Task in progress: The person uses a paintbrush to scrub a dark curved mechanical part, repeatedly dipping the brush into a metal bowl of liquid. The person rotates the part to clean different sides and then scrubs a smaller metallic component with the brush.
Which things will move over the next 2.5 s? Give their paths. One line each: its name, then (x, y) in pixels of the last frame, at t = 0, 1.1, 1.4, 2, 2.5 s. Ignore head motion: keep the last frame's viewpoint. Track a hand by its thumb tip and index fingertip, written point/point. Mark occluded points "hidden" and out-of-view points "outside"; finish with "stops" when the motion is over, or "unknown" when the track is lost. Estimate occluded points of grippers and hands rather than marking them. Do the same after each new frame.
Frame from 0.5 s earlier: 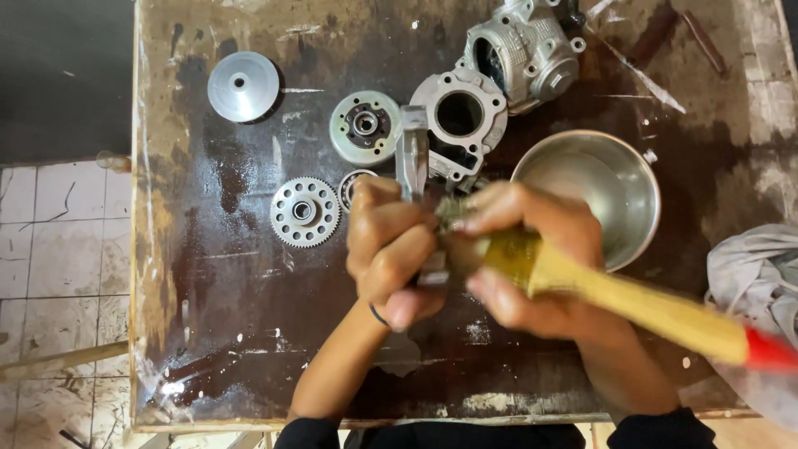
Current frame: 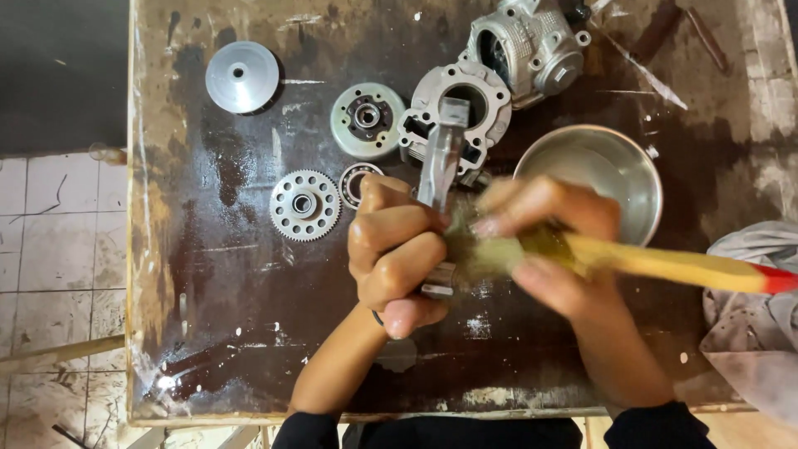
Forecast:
yellow paintbrush with red tip: (630, 259) (678, 220) (541, 206) (563, 216) (563, 232)
curved metal brake shoe: (436, 193) (436, 240) (412, 213) (452, 151) (462, 146)
left hand: (404, 322)/(443, 242) (313, 122)/(384, 192) (327, 131)/(366, 120) (427, 119)/(450, 107) (490, 227)/(430, 90)
right hand: (520, 269)/(501, 237) (612, 168)/(586, 110) (461, 182)/(428, 177) (512, 169)/(490, 117) (499, 200)/(493, 129)

